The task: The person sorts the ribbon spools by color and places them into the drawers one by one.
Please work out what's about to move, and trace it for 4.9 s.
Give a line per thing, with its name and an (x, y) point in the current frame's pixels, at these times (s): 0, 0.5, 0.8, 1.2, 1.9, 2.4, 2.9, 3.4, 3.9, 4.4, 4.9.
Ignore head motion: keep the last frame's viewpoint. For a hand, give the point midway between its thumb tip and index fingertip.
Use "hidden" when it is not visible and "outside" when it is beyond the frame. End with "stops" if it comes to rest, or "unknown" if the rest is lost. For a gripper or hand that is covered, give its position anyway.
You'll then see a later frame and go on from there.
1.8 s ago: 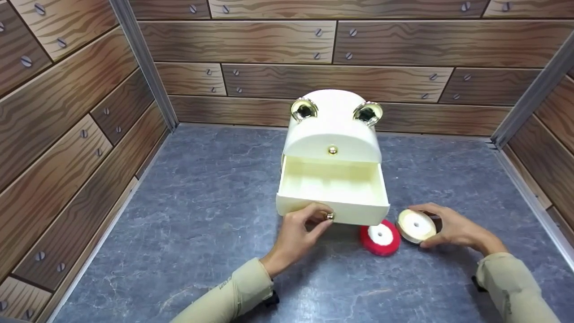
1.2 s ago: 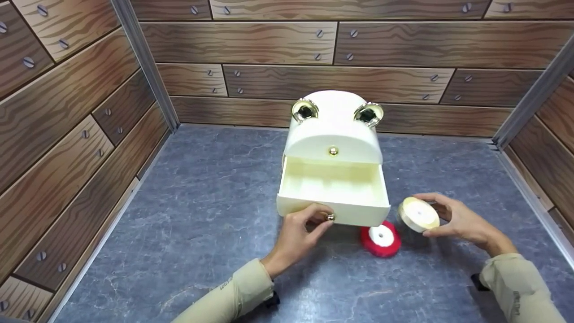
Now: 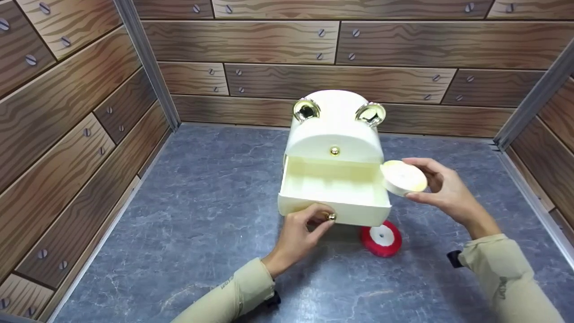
pale yellow ribbon spool: (404, 178) (373, 175) (363, 175) (348, 182) (336, 186) (331, 186) (330, 189) (332, 183) stops
right hand: (410, 182) (381, 179) (371, 182) (357, 186) (348, 192) (349, 191) (348, 192) (350, 182) (376, 131) (370, 123) (368, 125)

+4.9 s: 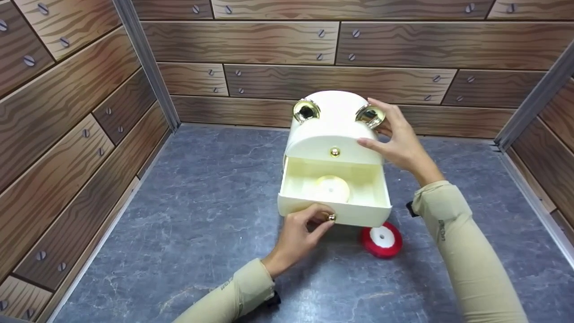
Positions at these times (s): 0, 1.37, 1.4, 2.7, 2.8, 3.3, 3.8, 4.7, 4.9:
cream rectangular drawer with gold knob: (335, 201) (334, 188) (334, 188) (333, 177) (333, 176) (333, 174) stops
left hand: (341, 221) (341, 202) (341, 201) (341, 185) (341, 184) stops

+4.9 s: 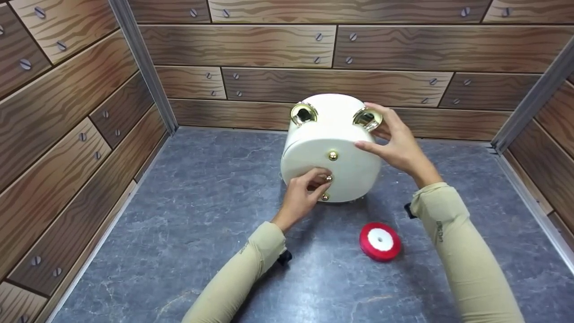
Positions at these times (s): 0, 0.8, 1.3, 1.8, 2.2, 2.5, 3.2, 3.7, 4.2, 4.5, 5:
cream curved-bottom drawer with gold knob: (328, 194) (328, 194) (328, 194) (328, 194) (328, 194) (328, 195) (328, 200) (328, 205) (329, 211) stops
left hand: (339, 183) (335, 202) (335, 201) (336, 201) (335, 201) (335, 202) (335, 213) (336, 220) (337, 228) (337, 231) (338, 235)

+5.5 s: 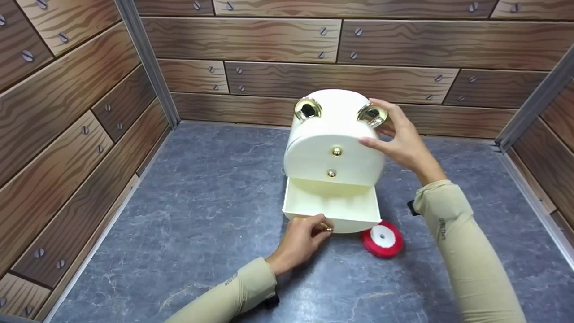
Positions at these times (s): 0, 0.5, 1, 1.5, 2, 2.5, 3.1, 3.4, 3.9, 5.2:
red ribbon spool: (383, 238) (383, 238) (383, 238) (383, 238) (383, 238) (383, 239) (390, 239) (395, 236) (409, 219) (389, 204)
right hand: (372, 126) (379, 123) (408, 156) (398, 225) (393, 239) (389, 240) (395, 241) (401, 238) (414, 221) (394, 208)

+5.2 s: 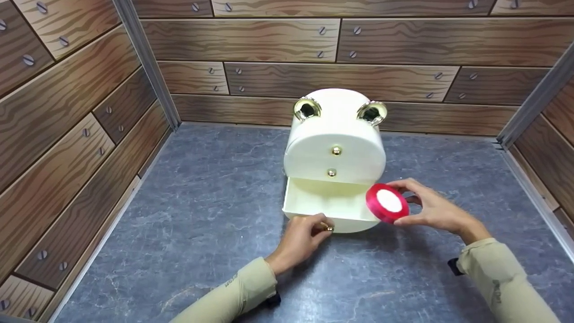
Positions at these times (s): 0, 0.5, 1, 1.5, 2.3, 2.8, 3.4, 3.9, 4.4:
red ribbon spool: (387, 203) (381, 204) (377, 199) (330, 205) stops
right hand: (395, 207) (388, 207) (387, 204) (387, 203) (390, 186) (401, 143) (374, 125) stops

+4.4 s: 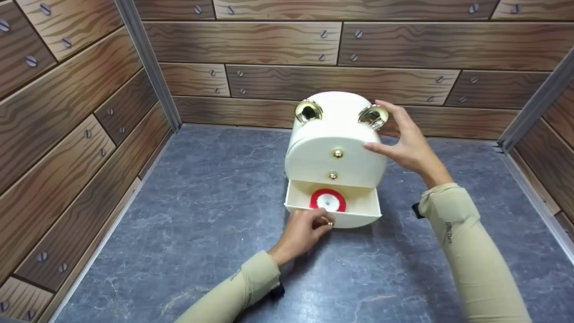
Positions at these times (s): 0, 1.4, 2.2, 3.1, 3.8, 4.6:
cream curved-bottom drawer with gold knob: (333, 210) (332, 201) (333, 198) (333, 194) stops
left hand: (340, 227) (340, 214) (340, 207) (340, 201) stops

